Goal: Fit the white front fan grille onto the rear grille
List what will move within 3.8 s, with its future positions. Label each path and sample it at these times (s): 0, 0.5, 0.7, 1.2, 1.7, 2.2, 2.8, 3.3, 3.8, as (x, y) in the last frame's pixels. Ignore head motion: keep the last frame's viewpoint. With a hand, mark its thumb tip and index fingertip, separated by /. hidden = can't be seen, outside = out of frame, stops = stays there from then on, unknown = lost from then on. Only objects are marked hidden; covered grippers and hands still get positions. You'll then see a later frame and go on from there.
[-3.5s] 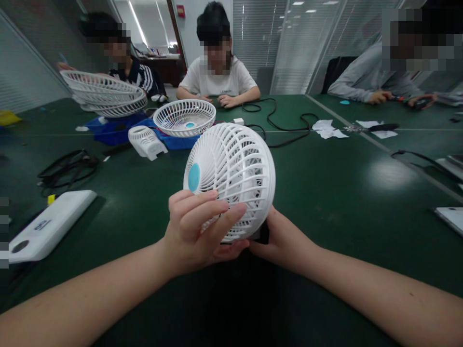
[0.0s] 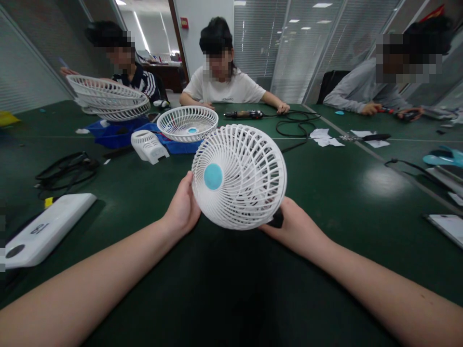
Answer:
white front fan grille with blue center cap: (236, 177) (238, 172) (236, 172) (239, 172) (239, 172) (289, 158) (396, 140) (403, 141) (376, 139)
white fan body with rear grille: (253, 184) (251, 176) (251, 176) (252, 176) (253, 178) (298, 168) (403, 151) (410, 152) (425, 150)
left hand: (194, 170)/(211, 168) (200, 170)/(211, 166) (198, 170)/(211, 166) (201, 170)/(211, 165) (200, 172)/(206, 171) (232, 209)/(234, 189) unknown
right hand: (262, 224)/(259, 203) (264, 218)/(284, 170) (262, 216)/(279, 171) (261, 219)/(282, 175) (253, 214)/(254, 184) (297, 180)/(294, 170) (373, 160)/(405, 161) (373, 165)/(412, 157) (370, 169)/(420, 167)

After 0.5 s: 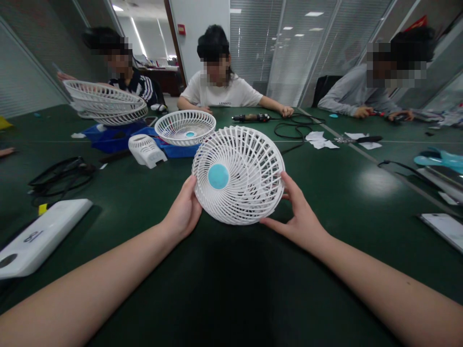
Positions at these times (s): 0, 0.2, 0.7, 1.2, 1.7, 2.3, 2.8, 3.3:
white front fan grille with blue center cap: (237, 175) (235, 175) (238, 175) (238, 175) (287, 160) (388, 142) (395, 143) (369, 142)
white fan body with rear grille: (250, 179) (250, 179) (251, 179) (252, 181) (296, 170) (396, 152) (402, 153) (416, 151)
left hand: (199, 173)/(210, 169) (197, 173)/(210, 169) (200, 173)/(209, 168) (199, 175)/(205, 174) (231, 212)/(233, 192) unknown
right hand: (263, 220)/(282, 173) (261, 219)/(277, 173) (261, 221)/(280, 177) (252, 217)/(253, 187) (294, 182)/(292, 172) (367, 162)/(397, 162) (367, 166)/(404, 158) (364, 170)/(412, 168)

